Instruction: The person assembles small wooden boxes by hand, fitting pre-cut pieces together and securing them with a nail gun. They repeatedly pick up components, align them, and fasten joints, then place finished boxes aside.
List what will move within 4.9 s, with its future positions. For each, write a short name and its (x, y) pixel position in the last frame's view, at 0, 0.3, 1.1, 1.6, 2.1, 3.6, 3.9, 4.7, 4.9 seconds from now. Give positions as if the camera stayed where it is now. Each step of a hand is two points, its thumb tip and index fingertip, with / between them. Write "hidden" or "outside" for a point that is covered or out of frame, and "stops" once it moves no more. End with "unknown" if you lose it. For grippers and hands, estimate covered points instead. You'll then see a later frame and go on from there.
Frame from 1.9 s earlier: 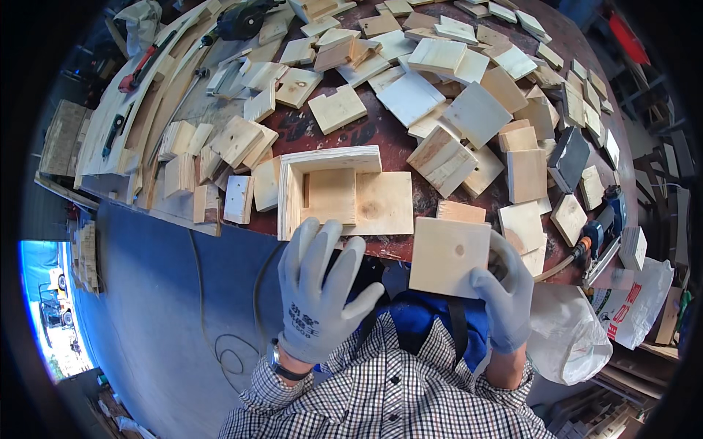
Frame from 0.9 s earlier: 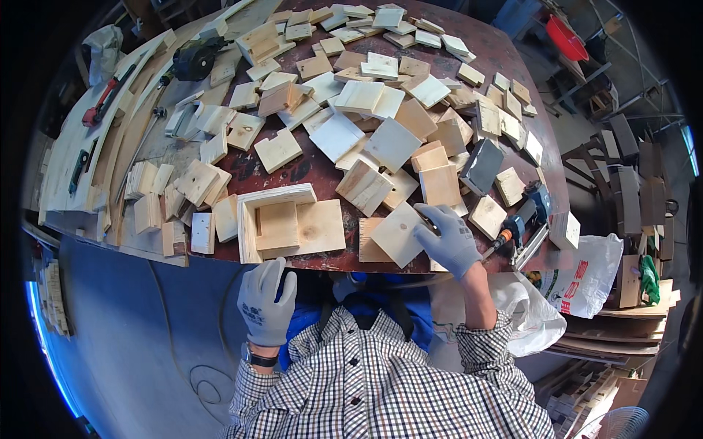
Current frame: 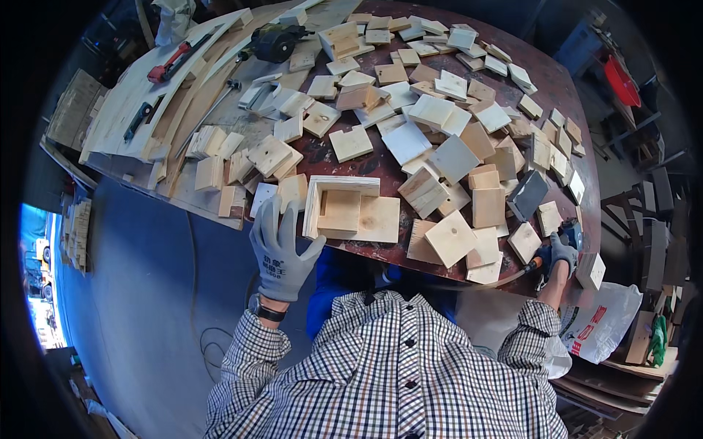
blue pneumatic nail gun: (565, 241) (566, 242) (591, 258) (554, 234) (397, 245) (364, 221) (371, 219) (387, 197) (381, 196)
plain tan wooden block: (339, 211) (339, 211) (343, 211) (342, 215) (346, 225) (334, 205) (340, 212) (348, 211) (347, 211)
left hand: (322, 240)/(298, 209) (327, 235)/(285, 211) (344, 237)/(312, 202) (344, 246)/(313, 208) (349, 257)/(318, 219) (344, 239)/(303, 215) (343, 242)/(340, 223) stops
right hand: (554, 234)/(564, 247) (556, 238)/(559, 244) (586, 247)/(589, 249) (563, 289)/(535, 261) (402, 295)/(406, 241) (365, 256)/(371, 213) (371, 253)/(374, 227) (384, 229)/(391, 232) (379, 226)/(387, 231)

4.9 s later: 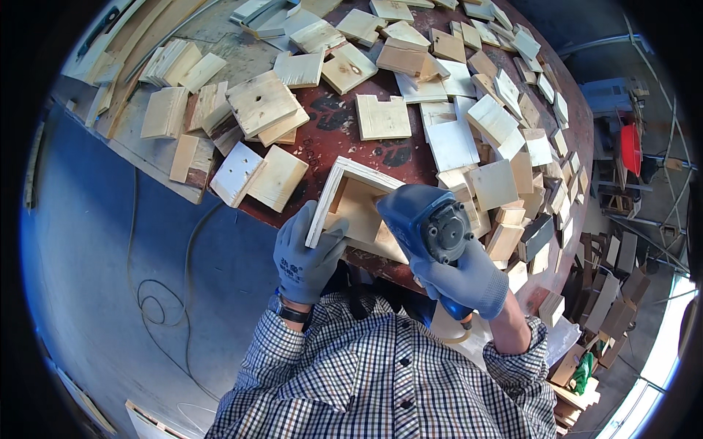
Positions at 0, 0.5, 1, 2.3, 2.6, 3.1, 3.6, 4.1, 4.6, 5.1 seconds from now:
blue pneumatic nail gun: (426, 227) (426, 216) (420, 217) (395, 223) (392, 228) (523, 300) (535, 357) (532, 351) (533, 334) (534, 336)
pale square board with one knot: hidden hidden hidden hidden hidden hidden (463, 274) (457, 274) (413, 254) (351, 225)
square board with four holes: hidden hidden hidden hidden hidden hidden hidden hidden (312, 281) (338, 249)
left hand: (339, 243)/(338, 224) (343, 242)/(336, 225) (341, 244)/(338, 226) (347, 230)/(315, 232) (344, 233)/(313, 239) (325, 240)/(307, 237) (427, 279)/(484, 265) (429, 277)/(486, 252) (264, 338)/(303, 197) (328, 241)/(383, 192)
right hand: (415, 266)/(415, 265) (410, 254)/(414, 258) (407, 254)/(417, 261) (388, 263)/(393, 262) (386, 271)/(388, 266) (497, 326)/(493, 323) (510, 359)/(508, 359) (505, 356)/(507, 351) (508, 341)/(508, 341) (509, 341)/(508, 343)

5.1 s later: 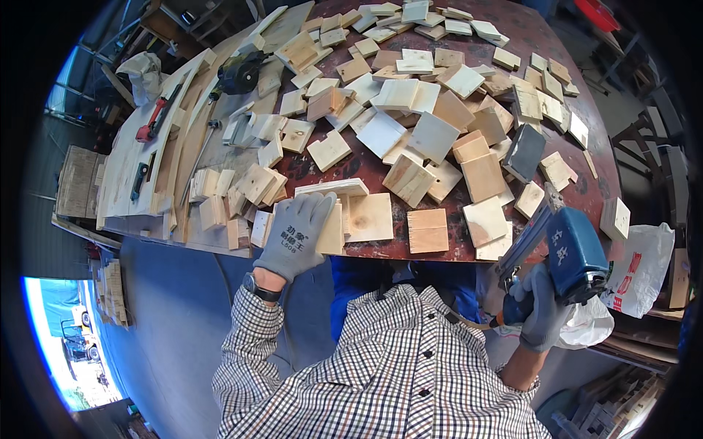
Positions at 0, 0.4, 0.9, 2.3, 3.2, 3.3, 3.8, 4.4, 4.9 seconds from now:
blue pneumatic nail gun: (566, 252) (567, 256) (562, 252) (541, 239) (535, 234) (537, 235) (546, 245) stops
pale square board with one knot: (327, 228) (329, 222) (396, 241) (380, 227) stops
square board with four holes: (295, 237) (312, 226) (331, 214) (331, 219) (336, 218) (336, 219) (320, 224) (329, 212) (327, 215)
left hand: (325, 248)/(331, 195) (325, 238)/(333, 192) (392, 259)/(394, 206) (335, 237)/(321, 220) (335, 244)/(321, 217) (328, 241)/(322, 215) (326, 237)/(313, 229) (353, 223)/(319, 209) (349, 239)/(301, 209)
right hand: (535, 273)/(535, 277) (538, 276)/(539, 277) (527, 272)/(530, 274) (511, 267)/(511, 268) (510, 266)/(509, 267) (509, 269)/(509, 270) (515, 271)/(516, 273) stops

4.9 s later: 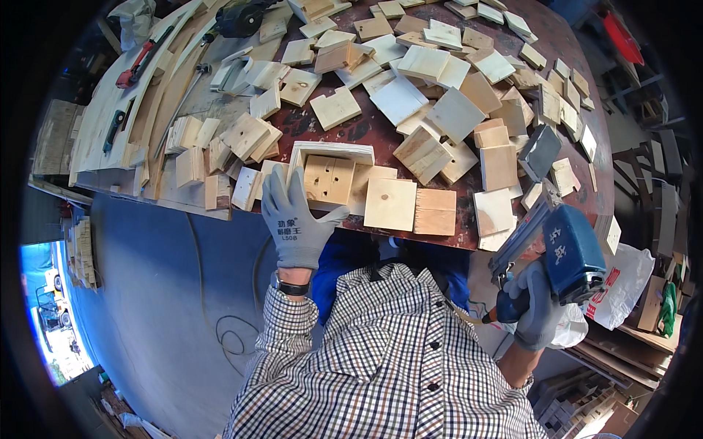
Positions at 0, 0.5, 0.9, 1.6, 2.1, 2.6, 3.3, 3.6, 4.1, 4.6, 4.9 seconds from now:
blue pneumatic nail gun: (562, 255) (560, 254) (562, 260) (569, 273) (568, 264) (569, 267) (567, 272) (567, 268) (565, 263) (568, 267) (565, 256)
square board with four holes: (327, 181) (327, 181) (320, 165) (487, 202) (499, 208) stops
reddish square board: (435, 212) (435, 212) (435, 212) (435, 212) (435, 212) (435, 212) (442, 203) (452, 219) (335, 185) (321, 179) (326, 183)
left hand: (345, 208)/(297, 169) (348, 200)/(315, 166) (317, 186)/(304, 168) (475, 241)/(485, 211) (328, 212)/(315, 184) (337, 202)/(311, 187) (437, 230)/(454, 200) (443, 239)/(464, 214) (331, 213)/(341, 177) (319, 204)/(292, 168) (326, 205)/(314, 174)
right hand: (532, 271)/(529, 276) (527, 274)/(525, 276) (525, 278)/(529, 271) (539, 287)/(536, 290) (538, 276)/(536, 280) (537, 280)/(536, 285) (535, 288)/(533, 291) (537, 282)/(535, 285) (538, 276)/(535, 281) (538, 282)/(539, 281) (538, 275)/(536, 273)

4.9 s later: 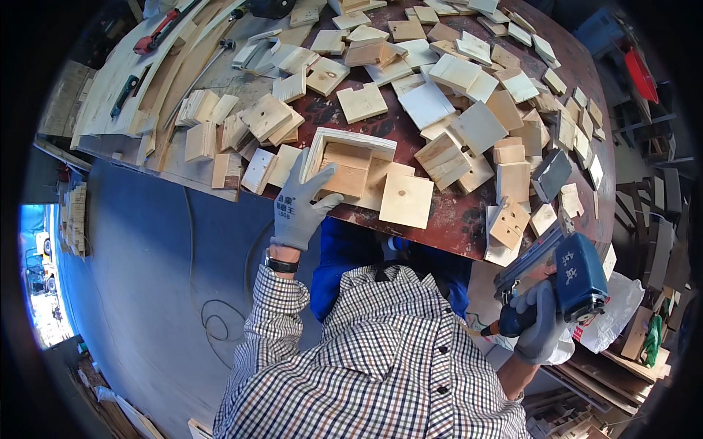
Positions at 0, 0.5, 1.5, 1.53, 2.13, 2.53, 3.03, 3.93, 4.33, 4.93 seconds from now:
reddish square board: (344, 176) (345, 174) (310, 157) (309, 156) (325, 152) (341, 171) stops
left hand: (339, 198)/(332, 165) (342, 197)/(316, 160) (285, 173)/(295, 176) (283, 172)/(294, 176) (310, 181)/(309, 172) (333, 196)/(334, 178) (346, 196)/(344, 163) (327, 193)/(342, 163) (328, 193)/(343, 164) (442, 204)/(431, 141)
right hand: (542, 289)/(540, 288) (535, 286)/(535, 287) (539, 288)/(535, 292) (538, 288)/(535, 293) (539, 292)/(537, 294) (536, 292)/(537, 294) (534, 292)/(532, 295) (536, 287)/(534, 289) (535, 287)/(530, 290) (528, 294)/(527, 293)

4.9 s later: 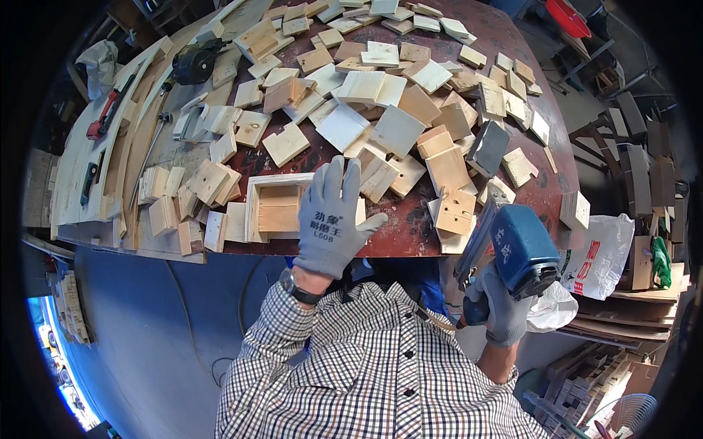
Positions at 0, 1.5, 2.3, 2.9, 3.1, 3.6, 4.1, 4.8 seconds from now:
blue pneumatic nail gun: (515, 248) (516, 251) (516, 255) (519, 248) (516, 245) (515, 249) (516, 252) (542, 200)
stack of brown-streaked boards: (375, 176) (268, 209) (279, 213) (282, 208) (282, 207) (280, 208) (275, 213) (265, 222)
left hand: (378, 216)/(347, 162) (260, 252)/(236, 168) (273, 236)/(290, 187) (278, 242)/(266, 204) (277, 240)/(266, 202) (276, 235)/(275, 201) (273, 240)/(272, 207) (268, 246)/(254, 220)
right hand: (487, 276)/(487, 275) (485, 276)/(488, 270) (485, 278)/(487, 274) (495, 269)/(496, 272) (489, 269)/(492, 271) (490, 271)/(488, 279) (487, 276)/(488, 277) (527, 197)/(539, 196)

